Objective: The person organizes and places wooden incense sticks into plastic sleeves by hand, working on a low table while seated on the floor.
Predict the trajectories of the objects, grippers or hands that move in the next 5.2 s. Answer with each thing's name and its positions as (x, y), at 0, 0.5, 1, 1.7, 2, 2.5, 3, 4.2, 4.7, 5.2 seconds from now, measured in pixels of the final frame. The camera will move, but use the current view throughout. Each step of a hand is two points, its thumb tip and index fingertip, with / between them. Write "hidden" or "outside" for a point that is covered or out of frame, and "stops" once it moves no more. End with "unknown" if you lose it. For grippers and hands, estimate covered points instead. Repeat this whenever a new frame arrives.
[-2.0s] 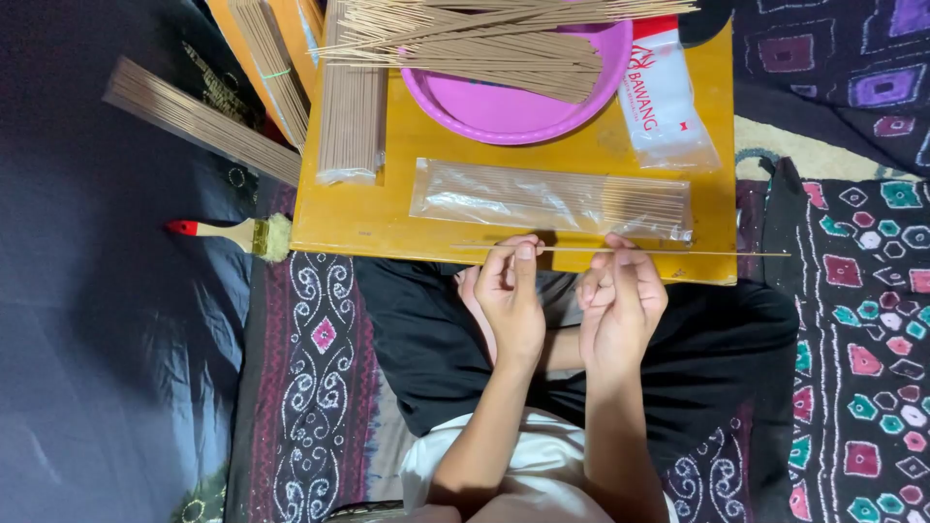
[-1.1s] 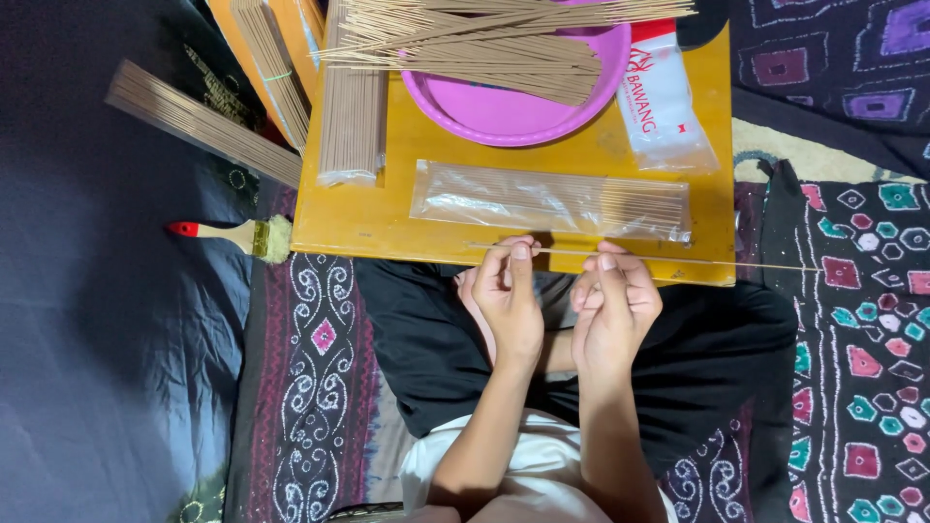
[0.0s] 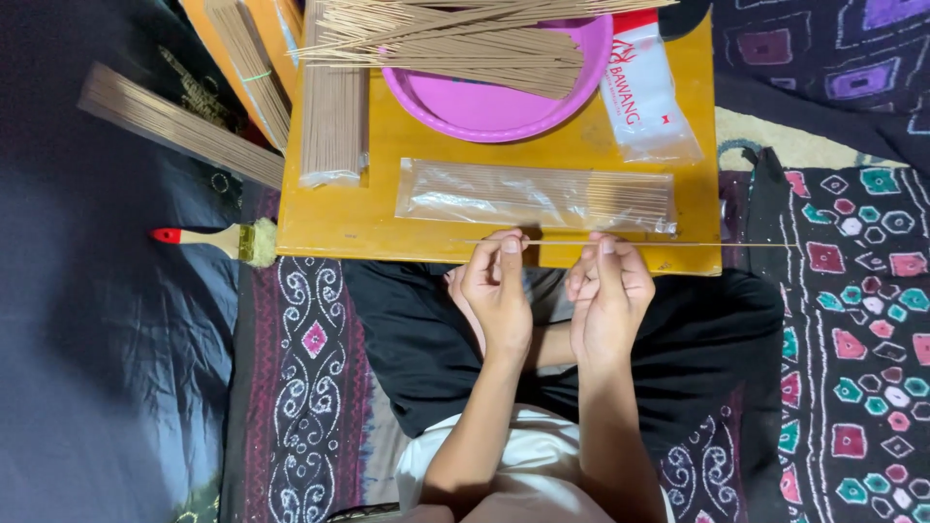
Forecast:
thin wooden incense stick: (636, 244) (866, 258) (866, 250) (791, 232) (771, 236) (777, 245) (767, 236) (723, 238) (694, 238) (682, 233)
left hand: (512, 237)/(522, 236) (554, 235)/(557, 223) (553, 233)/(560, 214) (550, 242)/(563, 216) (557, 233)/(573, 225) (570, 237)/(588, 224) (566, 255)/(585, 222) (552, 263)/(584, 228) (554, 258)/(583, 229) (555, 256)/(576, 225)
right hand: (612, 241)/(598, 240) (874, 249)/(847, 254) (857, 241)/(828, 245) (766, 228)/(750, 229) (745, 230)/(729, 228) (738, 237)/(726, 232) (757, 236)/(742, 229) (747, 232)/(726, 230) (722, 238)/(703, 234) (755, 232)/(732, 245)

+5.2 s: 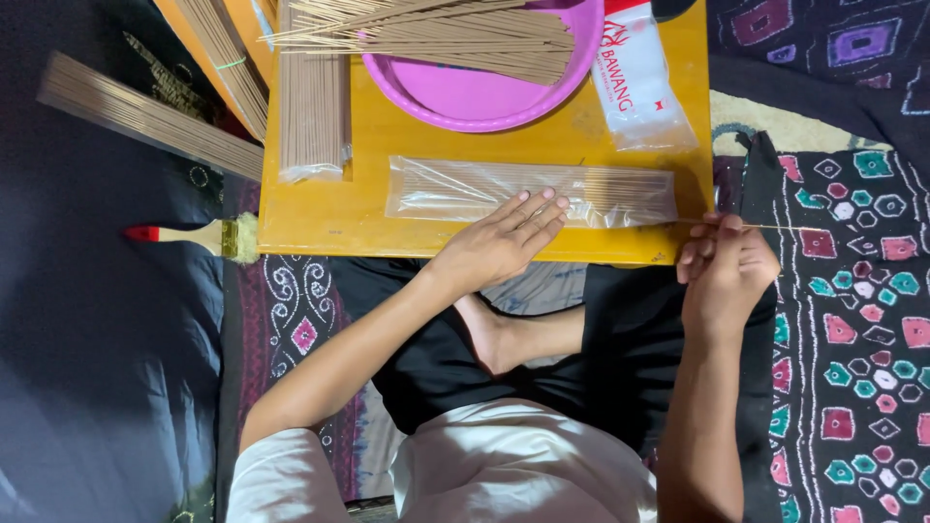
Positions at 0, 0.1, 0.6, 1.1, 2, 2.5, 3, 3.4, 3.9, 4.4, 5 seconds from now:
thin wooden incense stick: (661, 219) (661, 218) (634, 218) (612, 220) (576, 217) (552, 217) (531, 216) (523, 216) (520, 216) hidden hidden
left hand: (535, 247)/(555, 213) (535, 246)/(555, 212) (533, 245)/(555, 211) (531, 246)/(554, 212) (527, 246)/(556, 216) (526, 248)/(555, 216) (527, 250)/(557, 216) (527, 248)/(557, 216) (527, 246)/(556, 214) (525, 248)/(557, 214) (487, 269)/(498, 217)
right hand: (733, 217)/(711, 231) (732, 218)/(710, 219) (711, 216)/(686, 220) (724, 217)/(699, 222) (717, 216)/(693, 216) (704, 215)/(681, 212) (686, 214)/(666, 212) (676, 212)/(654, 210) (671, 209)/(653, 203) (602, 202)/(597, 193) (575, 203)/(567, 201)

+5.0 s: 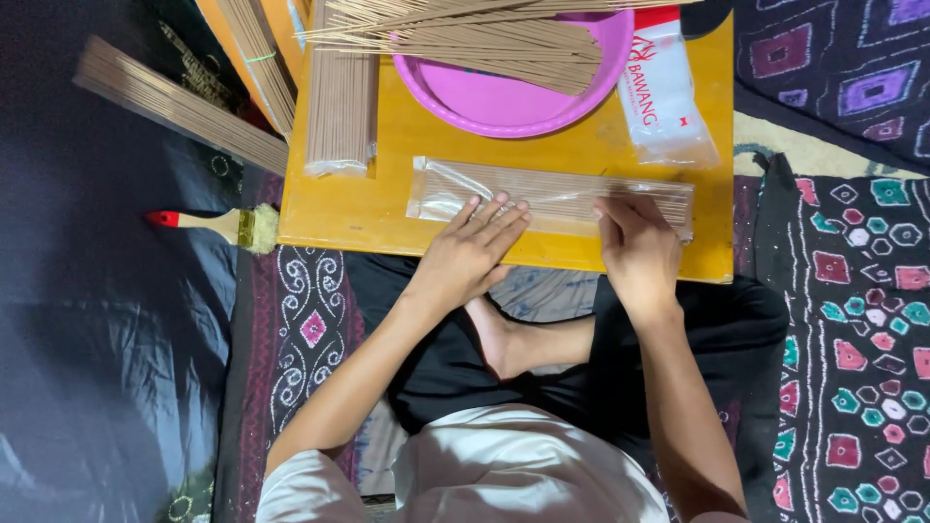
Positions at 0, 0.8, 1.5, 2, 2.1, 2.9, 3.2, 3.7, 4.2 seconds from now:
left hand: (509, 270)/(525, 220) (455, 248)/(433, 213) (502, 237)/(486, 185) (508, 242)/(488, 187) (504, 239)/(487, 184) (478, 45)/(481, 43) (472, 39)/(477, 37) (475, 23)/(481, 22) (466, 43)/(480, 37)
right hand: (604, 209)/(595, 208) (595, 211)/(593, 203) (591, 213)/(591, 200) (593, 206)/(595, 183) (593, 205)/(596, 181) (547, 60)/(544, 57) (534, 64)/(534, 69) (539, 46)/(537, 56) (551, 55)/(539, 55)

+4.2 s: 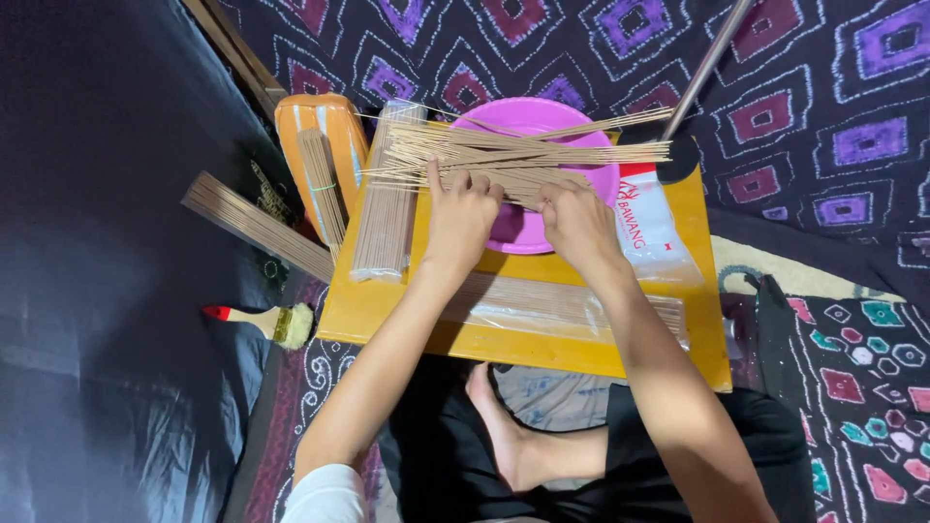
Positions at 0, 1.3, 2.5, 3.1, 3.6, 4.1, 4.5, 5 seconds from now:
thin wooden incense stick: hidden (557, 365) (552, 359) (583, 362) (589, 360) (590, 359) (609, 361) (617, 367)
left hand: (482, 199)/(493, 195) (577, 377)/(575, 363) (579, 363)/(588, 365) (571, 361)/(578, 364) (564, 356)/(572, 360) stops
right hand: (551, 208)/(541, 208) (586, 379)/(579, 364) (609, 370)/(597, 357) (612, 368)/(603, 348) (636, 366)/(617, 356) (617, 357)/(604, 350) (624, 362)/(610, 358) (605, 361)/(595, 356)

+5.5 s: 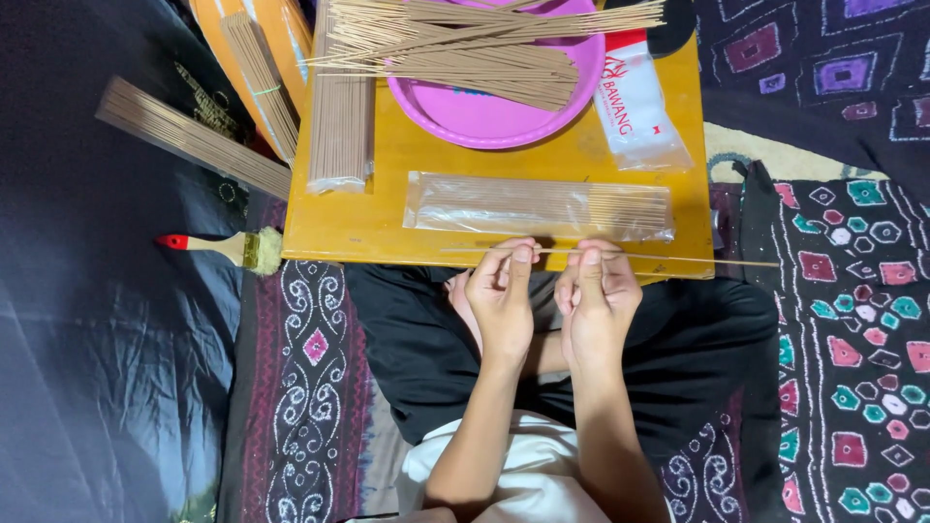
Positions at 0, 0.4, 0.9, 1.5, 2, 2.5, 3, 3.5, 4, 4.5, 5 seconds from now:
thin wooden incense stick: (610, 254) (609, 256) (620, 251) (639, 253) (649, 259) (647, 258) (667, 257) (672, 255) (679, 253) (705, 256) (883, 291)
left hand: (527, 246)/(535, 244) (528, 246)/(534, 242) (526, 244)/(534, 243) (532, 244)/(541, 247) (534, 247)/(541, 245) (536, 247)/(543, 243) (532, 246)/(542, 246) (526, 244)/(538, 240) (511, 243)/(528, 236) (542, 253)/(544, 243) (567, 236)/(571, 223)
right hand: (599, 249)/(584, 244) (589, 249)/(583, 244) (603, 245)/(589, 241) (603, 247)/(589, 244) (589, 248)/(586, 241) (588, 249)/(584, 240) (591, 249)/(594, 240) (600, 249)/(590, 243) (609, 246)/(591, 235) (707, 253)/(692, 253) (883, 295)/(871, 289)

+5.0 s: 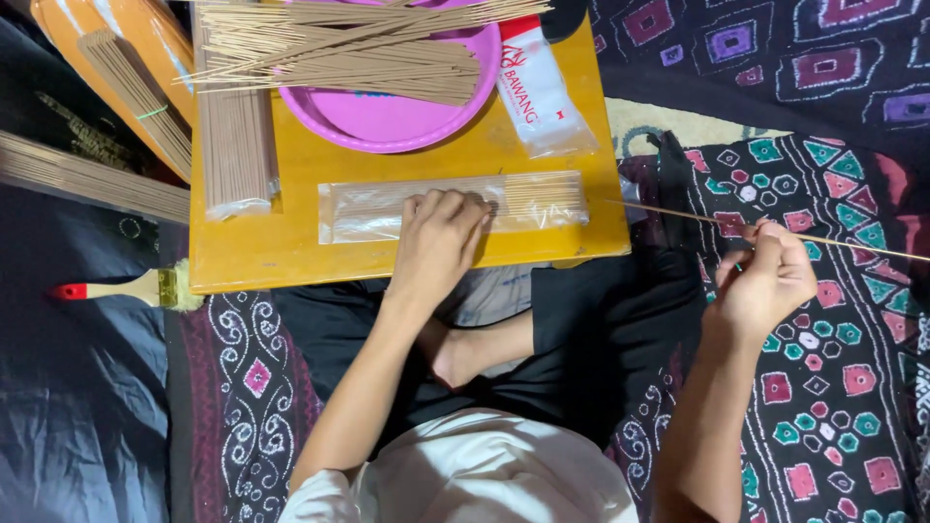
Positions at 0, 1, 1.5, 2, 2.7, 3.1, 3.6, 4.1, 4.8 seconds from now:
thin wooden incense stick: (770, 230) (736, 199) (668, 205) (668, 210) (650, 207) (642, 203) (635, 206) (628, 201) (600, 200)
left hand: (482, 222)/(484, 209) (475, 227)/(482, 215) (485, 230)/(482, 223) (491, 245)/(487, 217) (496, 251)/(490, 219) (497, 250)/(491, 218) (498, 252)/(492, 218) (493, 262)/(493, 212) (477, 246)/(489, 210)
right hand: (771, 233)/(760, 229) (710, 200)/(700, 201) (659, 205)/(651, 204) (645, 208)/(645, 205) (637, 203)/(631, 216) (632, 198)/(624, 210) (617, 203)/(611, 206) (647, 192)/(630, 200) (663, 185)/(641, 194)

